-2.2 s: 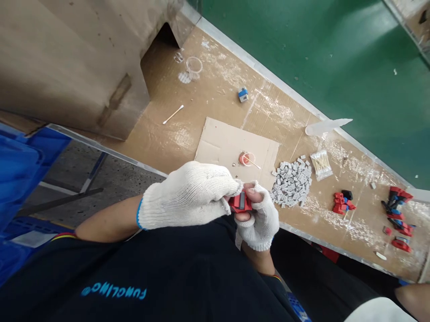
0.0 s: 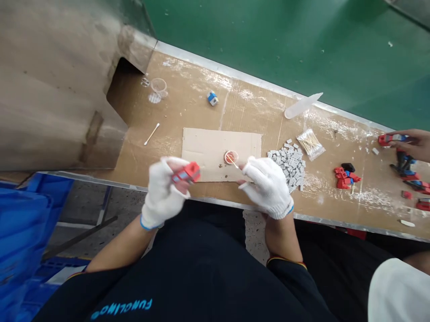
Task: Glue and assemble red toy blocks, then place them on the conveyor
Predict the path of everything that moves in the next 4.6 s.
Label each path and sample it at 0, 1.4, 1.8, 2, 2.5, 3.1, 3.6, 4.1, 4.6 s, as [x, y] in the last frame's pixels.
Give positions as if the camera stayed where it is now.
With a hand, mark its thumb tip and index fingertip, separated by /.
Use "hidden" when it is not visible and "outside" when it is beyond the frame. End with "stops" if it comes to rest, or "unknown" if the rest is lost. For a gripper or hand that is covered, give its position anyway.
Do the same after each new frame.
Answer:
red toy block with gray stripe: [187, 174] [205, 151] [206, 149] [204, 148] [213, 156] [219, 161] stops
red-tipped cotton swab: [235, 164] [226, 153] [229, 153] [227, 153] [242, 148] [223, 149] [222, 148] [222, 148] [225, 147]
left hand: [181, 168]/[185, 157] [214, 163]/[205, 148] [214, 161]/[206, 147] [214, 161]/[206, 147] [223, 168]/[212, 151] [227, 173]/[215, 157] [226, 174]/[215, 158] [227, 174]/[217, 159] [230, 177]/[214, 157]
right hand: [238, 176]/[235, 178] [229, 158]/[231, 166] [228, 155]/[235, 163] [230, 155]/[235, 164] [256, 151]/[265, 160] [232, 154]/[240, 165] [230, 152]/[240, 166] [228, 154]/[239, 164] [233, 150]/[245, 164]

